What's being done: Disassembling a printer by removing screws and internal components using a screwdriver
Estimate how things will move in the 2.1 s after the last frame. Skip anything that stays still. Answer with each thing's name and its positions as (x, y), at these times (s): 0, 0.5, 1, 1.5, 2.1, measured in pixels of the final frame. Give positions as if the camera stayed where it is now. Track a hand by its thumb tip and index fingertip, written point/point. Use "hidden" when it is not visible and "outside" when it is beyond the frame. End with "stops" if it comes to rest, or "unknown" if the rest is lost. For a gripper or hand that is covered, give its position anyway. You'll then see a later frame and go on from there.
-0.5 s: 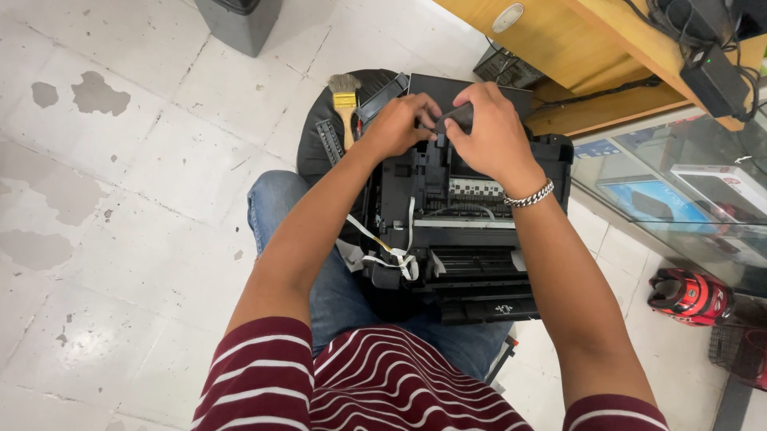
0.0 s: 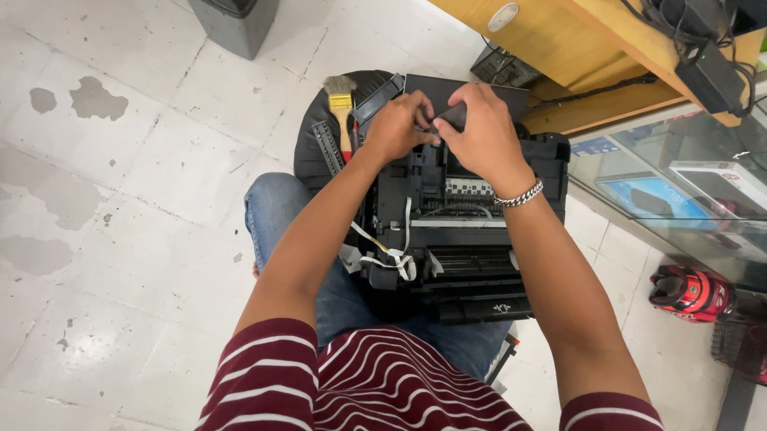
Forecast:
dark gray electric screwdriver: (452, 117) (447, 116) (453, 118) (479, 123) (506, 141)
left hand: (434, 146)/(431, 118) (434, 147)/(431, 112) (425, 137)/(432, 122) (418, 153)/(423, 124) (397, 146)/(398, 136)
right hand: (440, 123)/(455, 105) (436, 127)/(451, 103) (448, 123)/(460, 105) (470, 128)/(483, 109) (500, 150)/(520, 131)

